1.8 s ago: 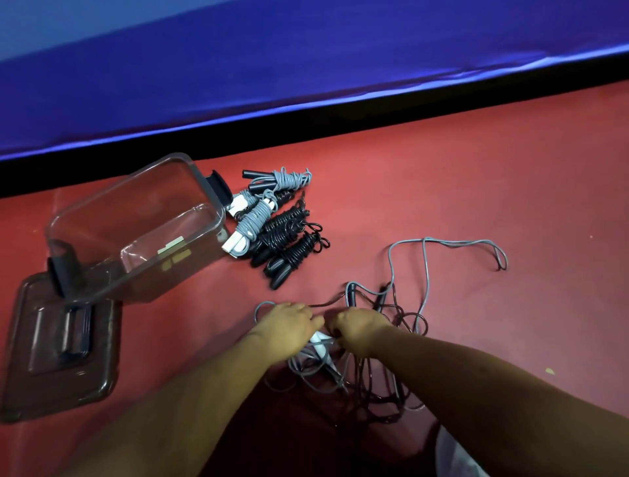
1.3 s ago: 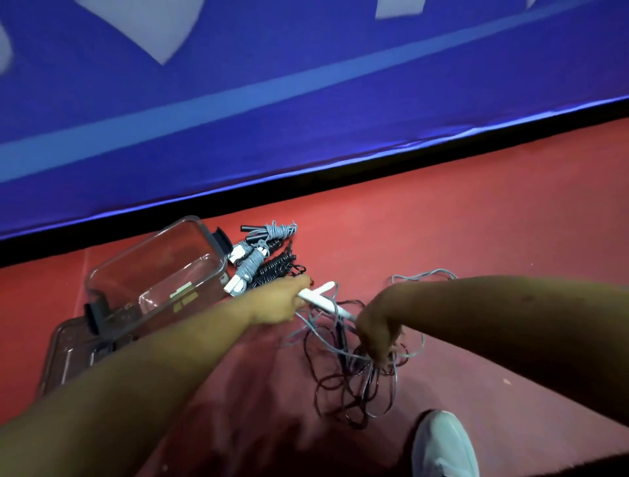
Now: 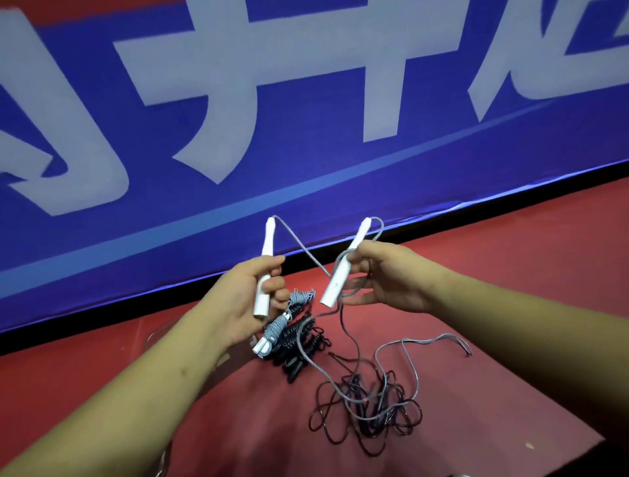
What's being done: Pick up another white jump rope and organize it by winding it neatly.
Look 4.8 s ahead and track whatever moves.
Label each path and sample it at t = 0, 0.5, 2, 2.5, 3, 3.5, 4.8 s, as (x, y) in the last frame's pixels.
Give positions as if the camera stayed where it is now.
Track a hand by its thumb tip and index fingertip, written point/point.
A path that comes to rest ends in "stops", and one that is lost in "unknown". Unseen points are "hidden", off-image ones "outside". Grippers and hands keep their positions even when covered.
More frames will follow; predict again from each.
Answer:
white-handled jump rope with gray cord: (305, 268) (301, 284) (312, 267) (274, 268) (275, 312) (292, 279) (311, 280)
left hand: (290, 261)/(279, 273) (317, 294)/(297, 285) (307, 253)/(315, 268) (296, 257)/(296, 258) (288, 322)/(289, 312) (314, 277)/(319, 274) (329, 296)/(321, 300)
right hand: (346, 262)/(339, 264) (332, 251)/(337, 274) (346, 223)/(332, 242) (358, 286)/(366, 290) (353, 215)/(350, 226) (365, 279)/(353, 234) (342, 225)/(342, 247)

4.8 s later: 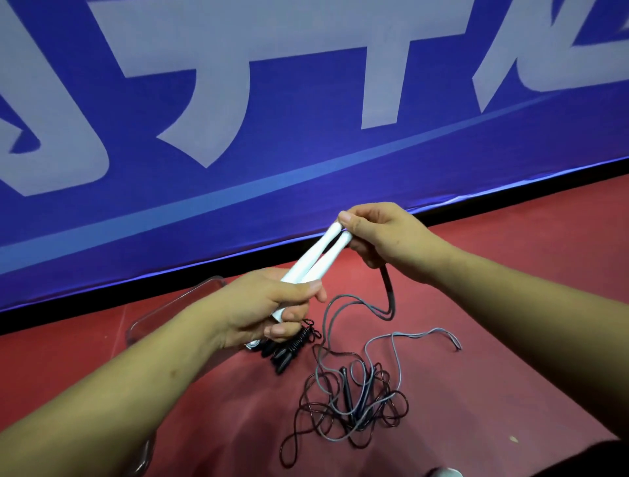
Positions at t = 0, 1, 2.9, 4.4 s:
white-handled jump rope with gray cord: (305, 273) (226, 234) (293, 303) (281, 341)
left hand: (323, 291)/(315, 295) (238, 221)/(244, 216) (302, 336)/(289, 330) (271, 342)/(269, 339)
right hand: (340, 215)/(338, 239) (276, 272)/(270, 296) (327, 256)/(338, 257) (289, 281)/(286, 285)

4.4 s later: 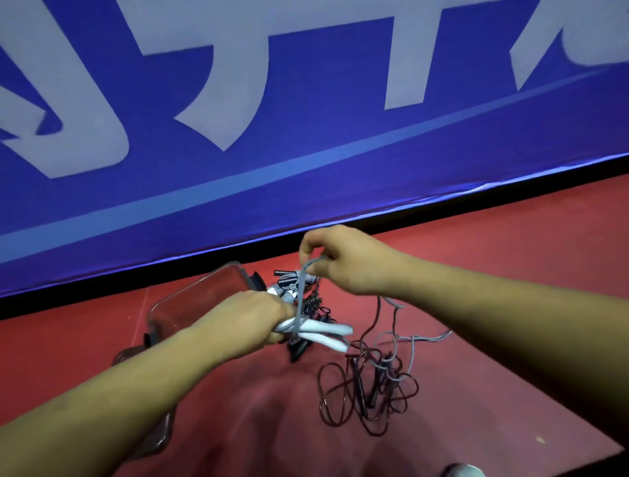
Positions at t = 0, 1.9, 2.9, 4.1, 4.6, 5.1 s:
white-handled jump rope with gray cord: (298, 327) (307, 361) (239, 259) (303, 288) (262, 248) (275, 296)
loose black jump rope: (367, 387) (367, 387) (367, 387) (367, 387) (357, 394) (350, 381)
left hand: (287, 328)/(285, 325) (324, 395)/(271, 363) (268, 268)/(255, 258) (332, 314)/(328, 256) (293, 257)/(273, 242) (301, 320)/(292, 300)
right hand: (306, 265)/(303, 269) (289, 332)/(306, 317) (284, 296)/(297, 307) (336, 298)/(322, 297) (302, 282)/(303, 293) (294, 290)/(296, 293)

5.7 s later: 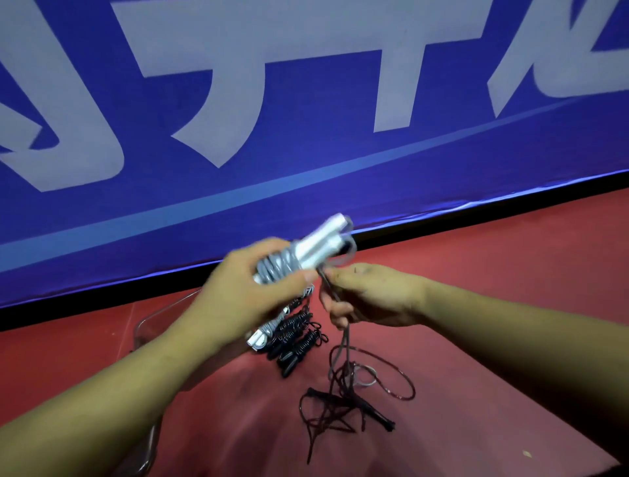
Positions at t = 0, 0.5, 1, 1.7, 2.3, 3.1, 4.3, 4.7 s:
white-handled jump rope with gray cord: (283, 263) (230, 211) (252, 251) (316, 321) (243, 199) (227, 226) (279, 270) (255, 228)
loose black jump rope: (346, 401) (361, 405) (368, 406) (373, 410) (374, 402) (373, 369) (366, 377) (373, 409)
left hand: (321, 277)/(309, 252) (262, 209)/(249, 207) (277, 266)/(255, 248) (349, 351)/(333, 310) (256, 175)/(260, 176) (243, 205)/(239, 212) (304, 277)/(292, 279) (267, 198)/(261, 212)
right hand: (311, 275)/(330, 307) (324, 292)/(338, 310) (320, 288)/(314, 302) (320, 252)/(325, 267) (372, 349)/(374, 351) (359, 312)/(360, 316) (371, 294)/(380, 267) (313, 329)/(319, 335)

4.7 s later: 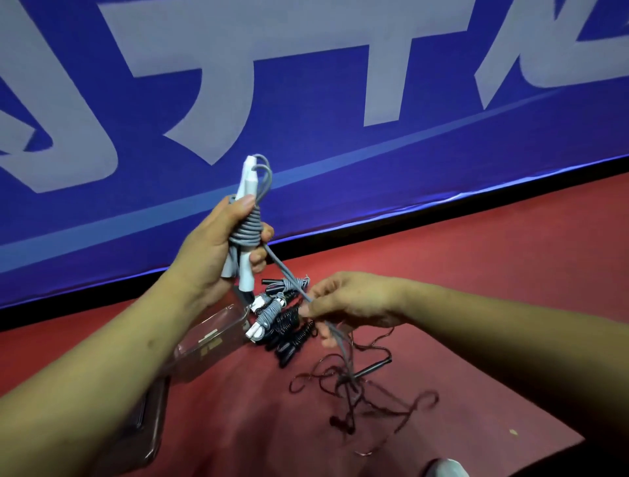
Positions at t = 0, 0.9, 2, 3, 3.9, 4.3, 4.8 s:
white-handled jump rope with gray cord: (246, 224) (279, 263) (249, 315) (269, 231) (205, 281) (223, 296) (246, 245)
loose black jump rope: (354, 386) (369, 364) (354, 324) (345, 351) (363, 334) (357, 325) (346, 355)
left hand: (255, 196)/(251, 210) (304, 246)/(306, 243) (274, 308)/(262, 312) (275, 195)/(289, 213) (214, 256)/(213, 271) (239, 274)/(233, 283) (258, 223)/(256, 232)
right hand: (304, 318)/(310, 324) (342, 298)/(354, 302) (384, 218)/(380, 222) (318, 323)/(331, 304) (359, 252)/(357, 253) (370, 224)/(374, 240) (329, 321)/(327, 322)

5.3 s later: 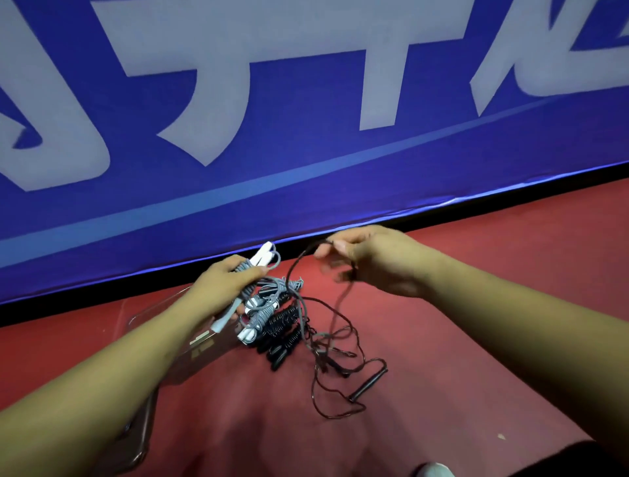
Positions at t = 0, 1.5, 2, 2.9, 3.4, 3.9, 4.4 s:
white-handled jump rope with gray cord: (246, 280) (267, 266) (261, 260) (315, 280) (234, 220) (282, 299) (310, 279)
loose black jump rope: (339, 356) (376, 380) (369, 380) (365, 368) (375, 373) (357, 376) (375, 355)
left hand: (268, 270)/(258, 277) (283, 244)/(288, 249) (283, 248)/(281, 248) (343, 290)/(329, 282) (261, 219)/(252, 209) (283, 314)/(291, 283) (343, 290)/(344, 243)
right hand: (331, 248)/(321, 255) (309, 289)/(287, 256) (313, 284)/(322, 295) (337, 275)/(334, 280) (327, 279)/(331, 303) (310, 254)/(310, 267) (345, 277)/(346, 283)

